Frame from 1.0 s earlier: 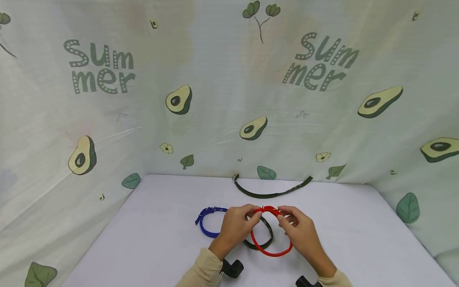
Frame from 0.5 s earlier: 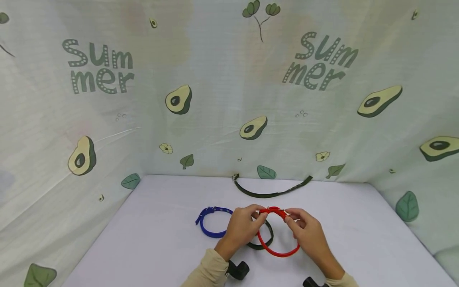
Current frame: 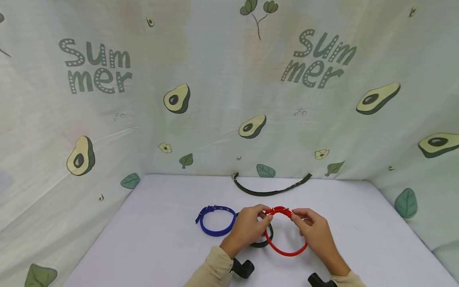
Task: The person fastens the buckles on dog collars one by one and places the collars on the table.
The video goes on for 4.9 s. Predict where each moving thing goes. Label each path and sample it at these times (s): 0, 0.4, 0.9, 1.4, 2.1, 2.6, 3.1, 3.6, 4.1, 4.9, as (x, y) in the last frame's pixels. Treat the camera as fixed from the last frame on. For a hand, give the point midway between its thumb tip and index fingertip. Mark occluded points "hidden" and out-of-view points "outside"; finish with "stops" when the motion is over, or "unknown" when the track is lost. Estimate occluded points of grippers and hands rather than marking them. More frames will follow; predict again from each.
red dog collar: (286, 231) (288, 231) (293, 227) (299, 229) (298, 232) stops
left hand: (276, 217) (277, 218) (281, 216) (285, 219) (285, 223) (273, 211) (254, 198) (247, 196) stops
right hand: (294, 216) (296, 215) (306, 217) (311, 220) (311, 225) (311, 217) (307, 203) (303, 195) (297, 191) (294, 193)

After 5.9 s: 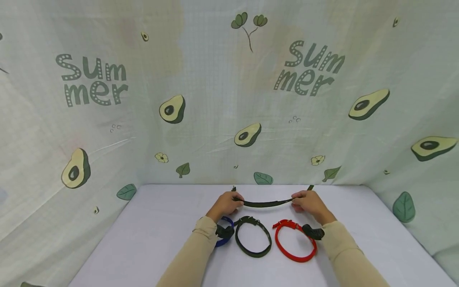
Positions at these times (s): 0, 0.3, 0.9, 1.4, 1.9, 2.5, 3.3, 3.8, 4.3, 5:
dark green dog collar: (268, 204) (268, 205) (269, 215) (271, 224) (269, 230) (268, 233) (265, 234) (263, 235) (260, 235) (256, 236)
right hand: (296, 203) (297, 199) (298, 200) (299, 206) (300, 204) (299, 203) (292, 209) (286, 212) (274, 215) (265, 220)

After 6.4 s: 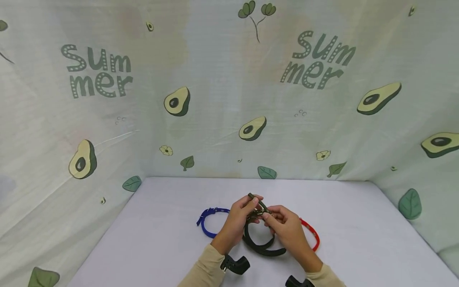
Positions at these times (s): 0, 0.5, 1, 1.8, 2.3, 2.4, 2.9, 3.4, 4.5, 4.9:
dark green dog collar: (266, 231) (268, 229) (269, 230) (271, 228) (265, 222) (262, 220) (260, 218) (259, 218) (258, 222) (261, 227)
left hand: (263, 202) (264, 202) (273, 217) (272, 211) (267, 207) (265, 206) (264, 204) (267, 205) stops
right hand: (266, 216) (272, 216) (274, 215) (277, 214) (280, 203) (284, 201) (281, 203) (278, 206) (271, 208) (269, 210)

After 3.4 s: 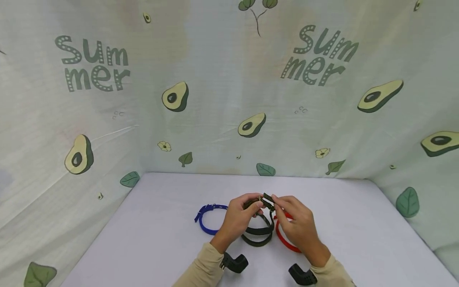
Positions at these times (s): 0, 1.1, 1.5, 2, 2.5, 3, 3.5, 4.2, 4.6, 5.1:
dark green dog collar: (257, 216) (257, 220) (260, 225) (262, 223) stops
left hand: (266, 203) (265, 202) (267, 203) (259, 196) (257, 194) (266, 200) (272, 207) (271, 206) stops
right hand: (277, 204) (270, 206) (267, 208) (271, 209) (272, 210) (275, 207) (276, 205) (277, 203) (278, 203) (274, 203)

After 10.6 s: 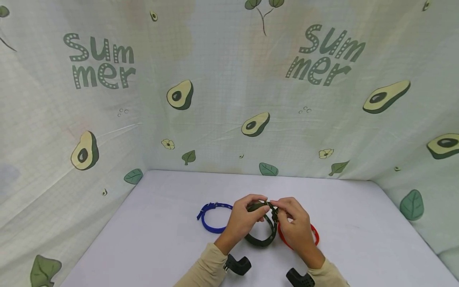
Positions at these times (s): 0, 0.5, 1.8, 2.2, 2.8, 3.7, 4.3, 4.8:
dark green dog collar: (259, 223) (258, 223) (275, 228) (283, 232) (290, 224) (322, 224) (336, 226) (340, 229)
left hand: (271, 206) (268, 204) (272, 209) (279, 213) (283, 207) (312, 211) (326, 214) (331, 217)
right hand: (279, 208) (278, 208) (283, 208) (291, 213) (306, 223) (343, 227) (358, 231) (365, 236)

